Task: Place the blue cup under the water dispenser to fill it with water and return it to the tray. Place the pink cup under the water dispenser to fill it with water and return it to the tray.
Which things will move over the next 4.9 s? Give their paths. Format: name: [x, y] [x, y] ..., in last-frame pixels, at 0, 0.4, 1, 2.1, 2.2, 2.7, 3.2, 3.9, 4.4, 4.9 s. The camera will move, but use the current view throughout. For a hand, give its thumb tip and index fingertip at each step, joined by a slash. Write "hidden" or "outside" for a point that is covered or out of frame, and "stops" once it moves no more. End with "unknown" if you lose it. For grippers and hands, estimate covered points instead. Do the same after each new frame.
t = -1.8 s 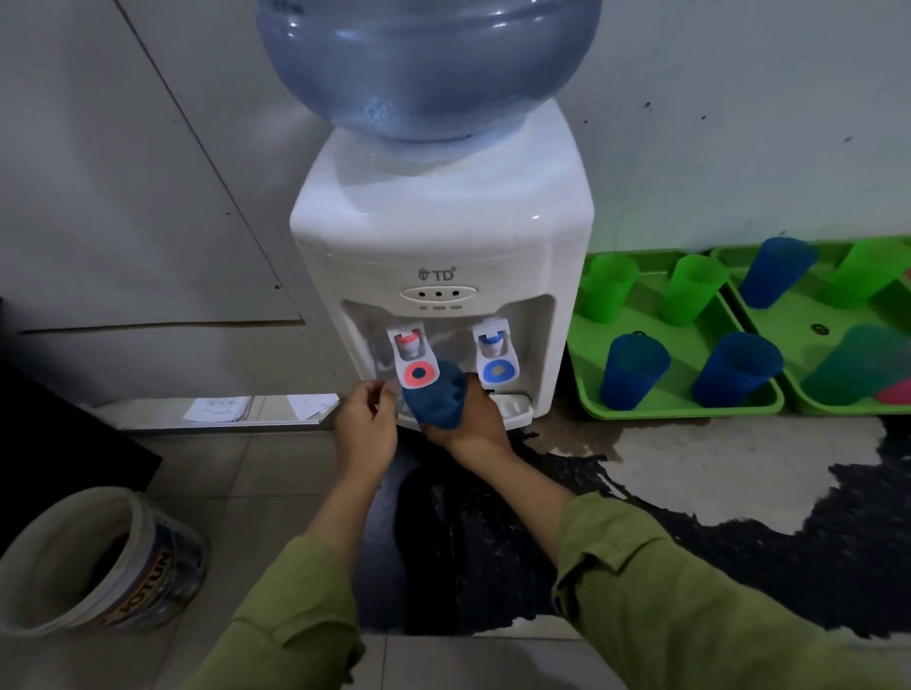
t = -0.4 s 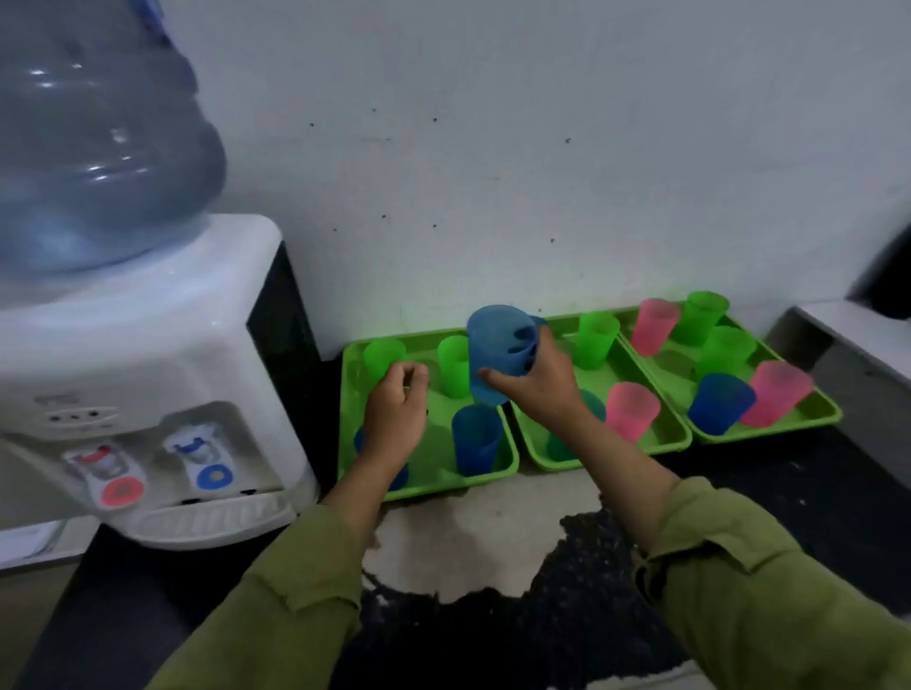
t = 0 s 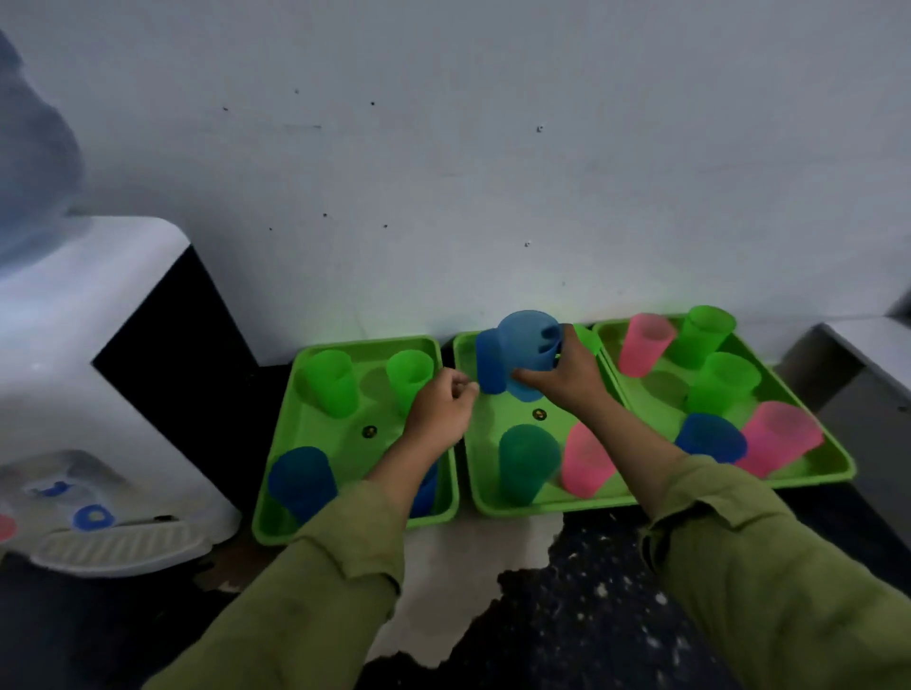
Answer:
light blue plastic cup: [530, 353] [546, 380] [549, 388] stops
pink plastic cup: [585, 462] [585, 462] [585, 462] [597, 442] [595, 428] [457, 469] [230, 592] [159, 544] [170, 526] [181, 525]
left hand: [474, 382]/[469, 383] [495, 396]/[489, 397] [532, 392]/[525, 387] [626, 462]/[605, 396] [628, 448]/[601, 381] [466, 500]/[439, 413] [172, 648]/[171, 546] [91, 578]/[91, 513] [110, 556]/[103, 500] [109, 551]/[101, 499]
right hand: [514, 371]/[544, 335] [545, 401]/[557, 364] [568, 396]/[578, 374] [621, 493]/[619, 478] [620, 492]/[620, 476] [545, 531]/[552, 517] [299, 582]/[312, 572] [108, 518]/[136, 492] [102, 506]/[125, 495] [96, 515]/[119, 526]

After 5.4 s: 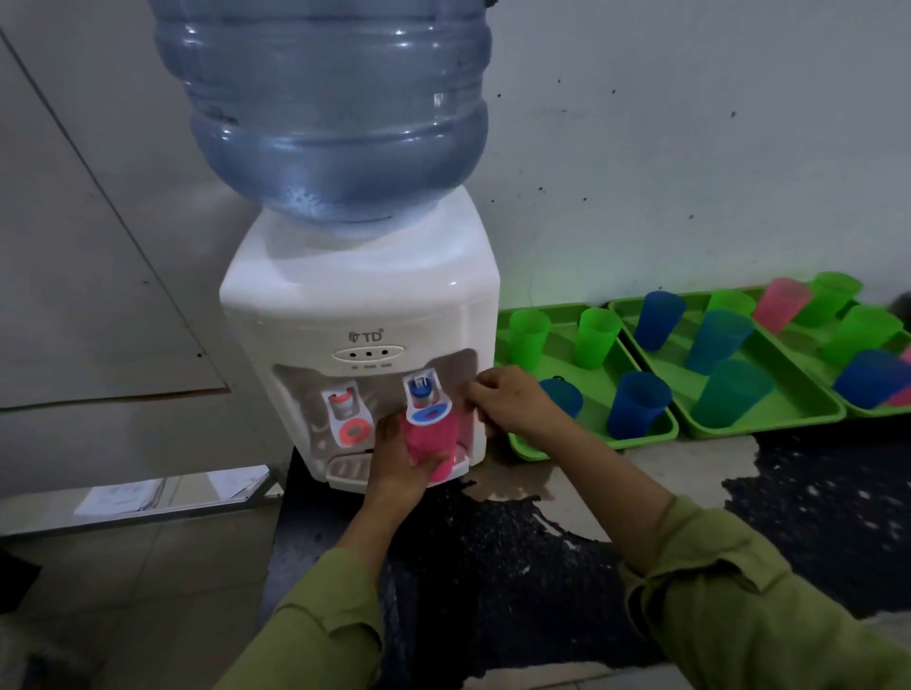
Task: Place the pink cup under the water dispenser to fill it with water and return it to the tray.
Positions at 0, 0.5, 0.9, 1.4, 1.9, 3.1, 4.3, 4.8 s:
pink plastic cup: [434, 441] [436, 441] [437, 442] [436, 442] [436, 442] [434, 442] [431, 448] [439, 462]
left hand: [455, 460]/[419, 413] [442, 455]/[407, 414] [445, 457]/[407, 414] [447, 455]/[410, 414] [447, 455]/[409, 413] [448, 460]/[407, 419] [446, 451]/[414, 410] [459, 475]/[412, 439]
right hand: [461, 386]/[470, 412] [463, 357]/[488, 330] [466, 359]/[489, 332] [466, 359]/[488, 331] [465, 359]/[489, 332] [460, 367]/[478, 382] [441, 411]/[454, 418] [497, 435]/[507, 436]

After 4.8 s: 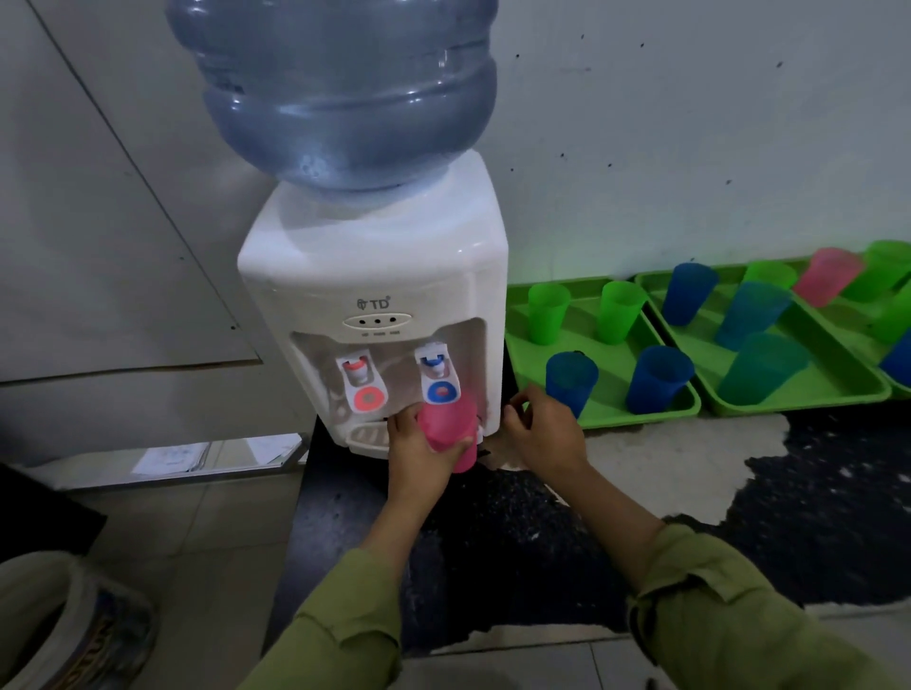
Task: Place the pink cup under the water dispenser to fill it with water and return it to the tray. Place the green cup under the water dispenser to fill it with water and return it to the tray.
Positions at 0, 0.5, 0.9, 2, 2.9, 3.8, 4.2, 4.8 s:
pink plastic cup: [450, 430] [523, 451] [686, 410] [835, 349] [825, 360] stops
dark green plastic cup: [762, 368] [762, 368] [762, 368] [762, 368] [762, 368] [732, 337] [550, 408] [462, 420]
left hand: [469, 442]/[425, 407] [545, 464]/[495, 427] [716, 425]/[654, 381] [780, 422]/[745, 388] [777, 440]/[749, 396] [625, 451]/[615, 419] [474, 448]/[466, 426] [411, 415]/[408, 394]
right hand: [507, 405]/[518, 406] [561, 450]/[559, 412] [698, 459]/[680, 383] [813, 375]/[840, 346] [784, 394]/[805, 368] [716, 354]/[765, 308] [532, 425]/[574, 377] [437, 437]/[477, 399]

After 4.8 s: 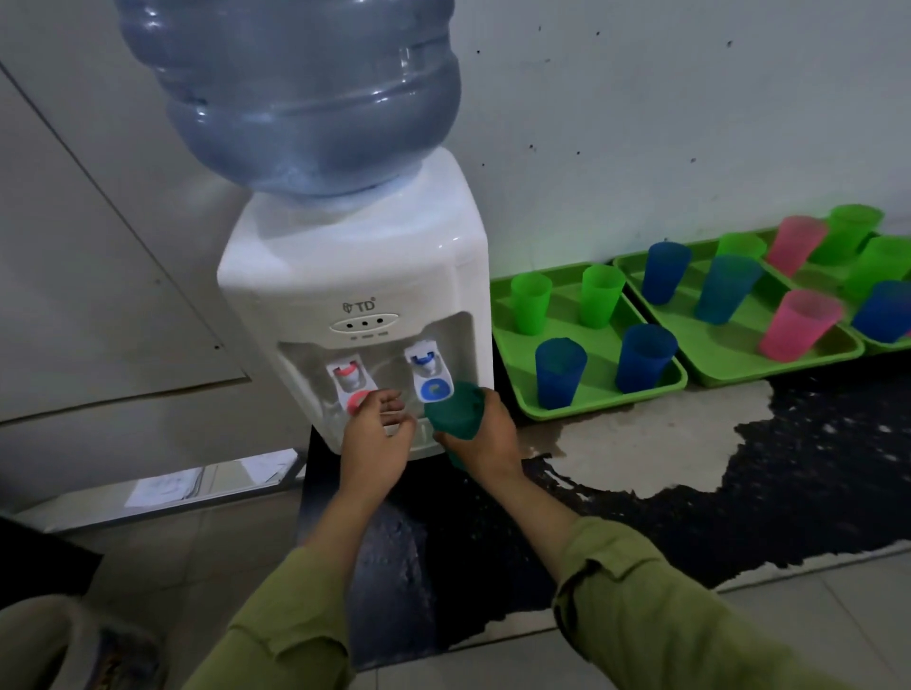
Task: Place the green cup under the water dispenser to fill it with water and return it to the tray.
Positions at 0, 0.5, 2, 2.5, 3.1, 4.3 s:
left hand: [406, 415]/[401, 394] [405, 399]/[402, 382] [405, 355]/[402, 382] [372, 276]/[350, 242] stops

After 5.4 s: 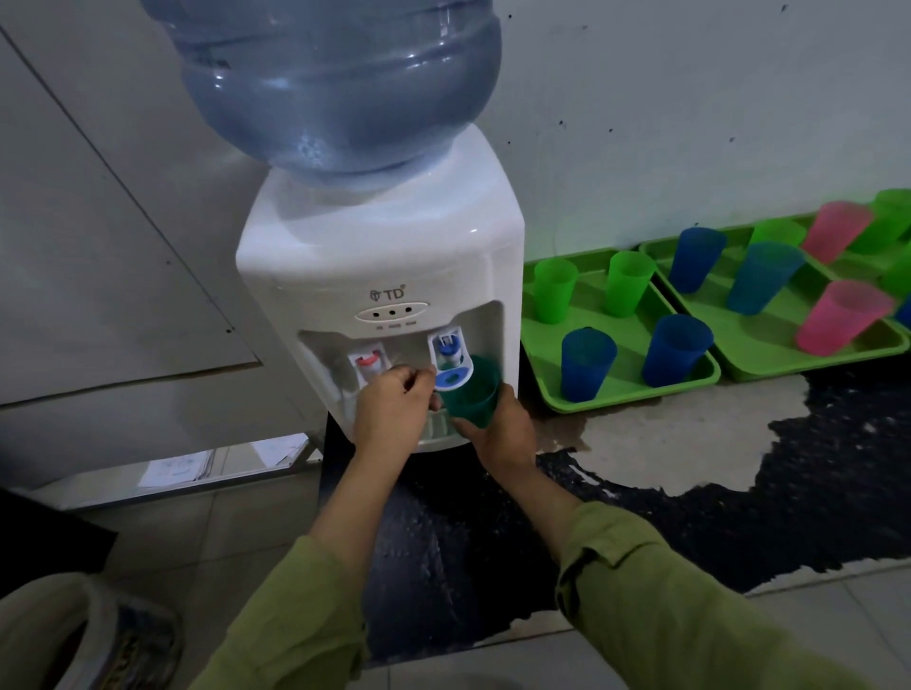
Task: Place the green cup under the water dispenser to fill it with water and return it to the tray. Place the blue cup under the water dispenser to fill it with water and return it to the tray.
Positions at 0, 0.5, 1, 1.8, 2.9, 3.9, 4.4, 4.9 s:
dark green plastic cup: [473, 394] [478, 396] [476, 404] [572, 429] [790, 314] [781, 331] stops
dark blue plastic cup: [676, 350] [676, 350] [676, 350] [676, 350] [676, 350] [676, 350] [671, 349] [598, 389]
left hand: [426, 366]/[438, 394] [446, 380]/[444, 401] [428, 382]/[427, 395] [512, 438]/[507, 442] [694, 407]/[667, 382] [681, 410]/[660, 387] [624, 422]/[610, 400] [528, 452]/[522, 431]
right hand: [451, 421]/[489, 389] [451, 420]/[487, 392] [458, 430]/[492, 399] [558, 459]/[587, 418] [774, 337]/[803, 309] [712, 371]/[728, 318] [672, 362]/[687, 320] [583, 410]/[618, 355]

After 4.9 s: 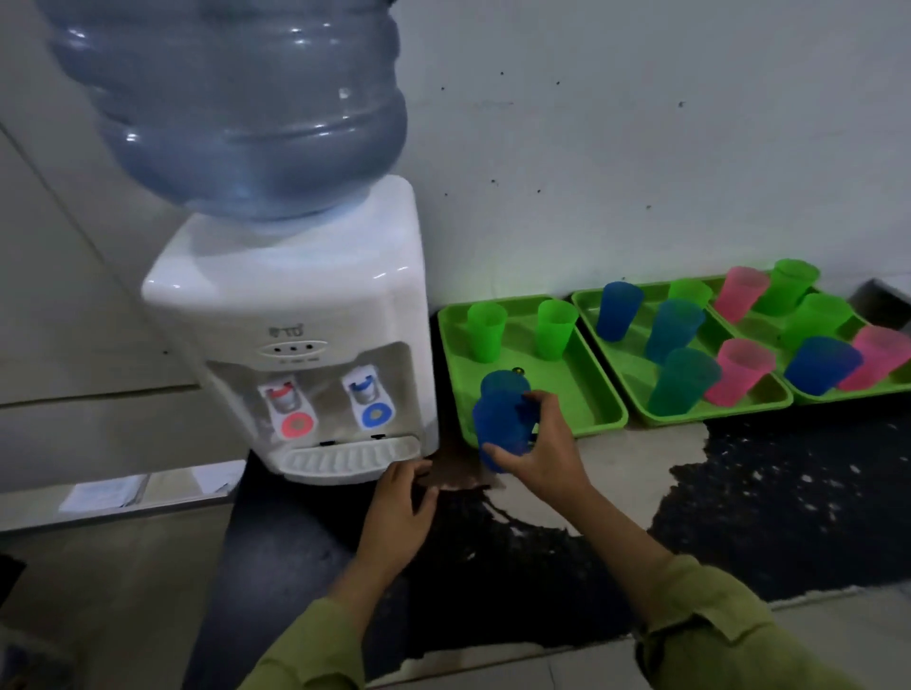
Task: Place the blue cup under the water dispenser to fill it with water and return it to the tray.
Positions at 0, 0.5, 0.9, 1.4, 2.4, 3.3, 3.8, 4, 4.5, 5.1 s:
dark blue plastic cup: [503, 428] [343, 472] [309, 444] [303, 441] [308, 454] [309, 440] stops
red and white tap lever: [293, 417] [293, 417] [293, 417] [293, 417] [293, 425] [280, 403] [288, 402] stops
left hand: [434, 487]/[431, 466] [269, 476]/[269, 464] [250, 447]/[254, 433] [275, 474]/[272, 440] [316, 461]/[290, 428] [316, 466]/[291, 421] [318, 464]/[290, 425] [318, 464]/[289, 421] [321, 456]/[288, 412] [322, 454]/[286, 410]
right hand: [484, 448]/[521, 397] [317, 497]/[356, 443] [280, 464]/[320, 422] [276, 463]/[314, 410] [304, 422]/[317, 435] [294, 393]/[286, 417] [407, 406]/[415, 420] [405, 395]/[438, 389] [406, 383]/[429, 385] [408, 385]/[432, 383]

